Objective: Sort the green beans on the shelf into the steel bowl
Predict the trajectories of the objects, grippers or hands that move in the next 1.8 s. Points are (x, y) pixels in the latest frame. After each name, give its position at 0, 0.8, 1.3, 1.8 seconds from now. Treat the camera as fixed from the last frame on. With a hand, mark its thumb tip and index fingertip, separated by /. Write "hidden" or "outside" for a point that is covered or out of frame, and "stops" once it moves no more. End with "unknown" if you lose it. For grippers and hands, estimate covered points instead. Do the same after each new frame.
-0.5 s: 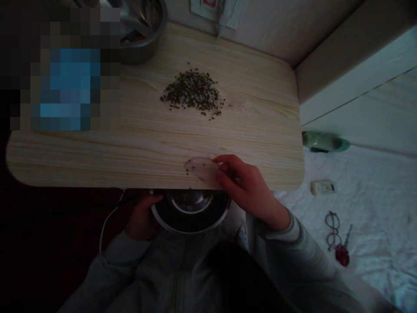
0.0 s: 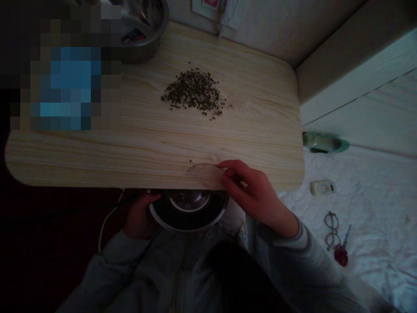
clear plastic protractor: (207, 176) (204, 175) (202, 176) (218, 166)
right hand: (225, 182)/(216, 171) (223, 182)/(214, 171) (220, 184)/(213, 172) (233, 172)/(229, 161)

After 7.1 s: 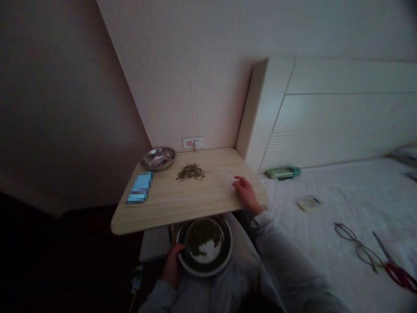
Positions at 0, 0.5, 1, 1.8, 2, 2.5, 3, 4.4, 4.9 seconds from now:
wide steel bowl: (204, 244) (202, 263) (195, 249) (203, 261) (202, 254) (201, 238) (201, 240) (195, 243) (196, 244)
clear plastic protractor: (227, 178) (231, 180) (230, 182) (230, 180) (219, 175) (194, 166) (193, 177) (178, 189) (178, 203)
left hand: (188, 245)/(188, 242) (176, 260)/(177, 258) (167, 251)/(173, 257) (184, 262)/(187, 263) (185, 257)/(185, 255) (184, 240)/(175, 223) (185, 241)/(180, 225) (180, 245)/(173, 230) (179, 245)/(174, 231)
right hand: (234, 182)/(232, 178) (236, 181)/(236, 178) (235, 182)/(235, 179) (236, 181)/(234, 181) (226, 176)/(225, 177) (197, 173)/(198, 170) (203, 182)/(200, 181) (185, 189)/(179, 189) (189, 199)/(184, 199)

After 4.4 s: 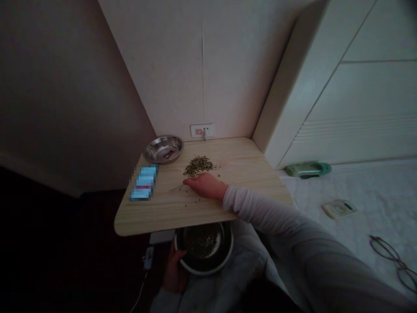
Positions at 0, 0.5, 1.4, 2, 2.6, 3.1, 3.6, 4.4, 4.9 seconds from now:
wide steel bowl: (203, 246) (204, 246) (200, 241) (196, 242) (196, 240) (197, 241) (195, 242) (225, 241) (216, 240)
clear plastic protractor: (184, 186) (185, 202) (208, 188) (205, 188) (195, 201) (191, 211) (182, 212) (235, 196) (217, 181)
loose green mung beans: (199, 166) (199, 168) (201, 179) stops
left hand: (187, 249)/(180, 229) (186, 248)/(181, 230) (186, 252)/(181, 232) (183, 252)/(176, 235) (183, 249)/(178, 236) (183, 250)/(178, 240) (183, 250)/(178, 240) (207, 244)/(209, 236) (199, 245)/(199, 236)
right hand: (192, 187)/(186, 186) (198, 199)/(191, 198) (218, 191)/(215, 186) (209, 192)/(210, 186) (205, 200)/(200, 195) (203, 209)/(197, 203) (192, 210)/(185, 204) (243, 197)/(242, 194) (223, 181)/(223, 177)

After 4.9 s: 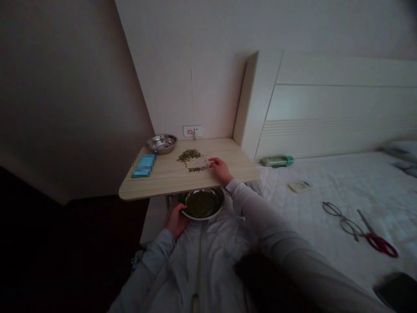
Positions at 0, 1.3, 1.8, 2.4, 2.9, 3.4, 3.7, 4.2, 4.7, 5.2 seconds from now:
clear plastic protractor: (203, 163) (198, 168) (197, 170) (199, 169) (197, 174) (215, 175) (210, 180) (209, 173) (204, 174) (193, 176)
right hand: (208, 162)/(208, 161) (203, 164)/(204, 165) (206, 168)/(202, 167) (207, 170)/(203, 167) (205, 172)/(201, 170) (222, 173)/(219, 171) (219, 179)/(216, 177) (217, 173)/(214, 171) (212, 174)/(208, 171) (200, 175)/(196, 173)

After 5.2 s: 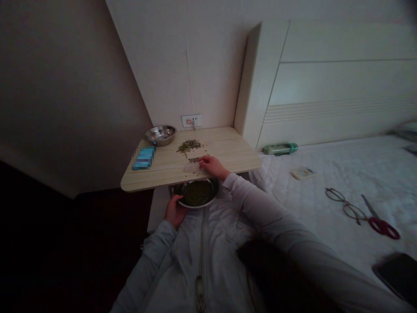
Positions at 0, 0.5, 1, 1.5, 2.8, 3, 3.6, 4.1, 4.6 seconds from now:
clear plastic protractor: (193, 166) (190, 171) (194, 167) (199, 156) (202, 158) (200, 159) (206, 160) (204, 160) (201, 163)
right hand: (201, 165)/(196, 163) (198, 167)/(193, 166) (202, 164)/(197, 164) (206, 155)/(202, 152) (209, 158)/(206, 156) (207, 159)/(204, 156) (213, 158)/(211, 157) (211, 158)/(209, 157) (205, 158)/(207, 159)

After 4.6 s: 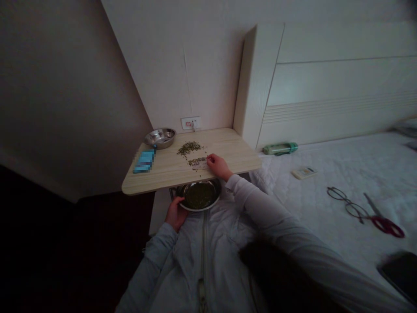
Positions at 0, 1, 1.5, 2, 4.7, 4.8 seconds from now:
wide steel bowl: (198, 195) (198, 195) (198, 194) (198, 194) (173, 168) (173, 167)
clear plastic protractor: (201, 165) (198, 168) (197, 170) (197, 171) (212, 153) (212, 151)
left hand: (186, 199)/(186, 194) (185, 199)/(184, 194) (185, 199)/(184, 195) (185, 199)/(185, 194) (151, 171)/(152, 170) (143, 167)/(135, 163)
right hand: (205, 160)/(207, 160) (202, 164)/(204, 163) (202, 166)/(203, 165) (204, 169)/(202, 167) (218, 150)/(217, 151) (218, 150)/(217, 152)

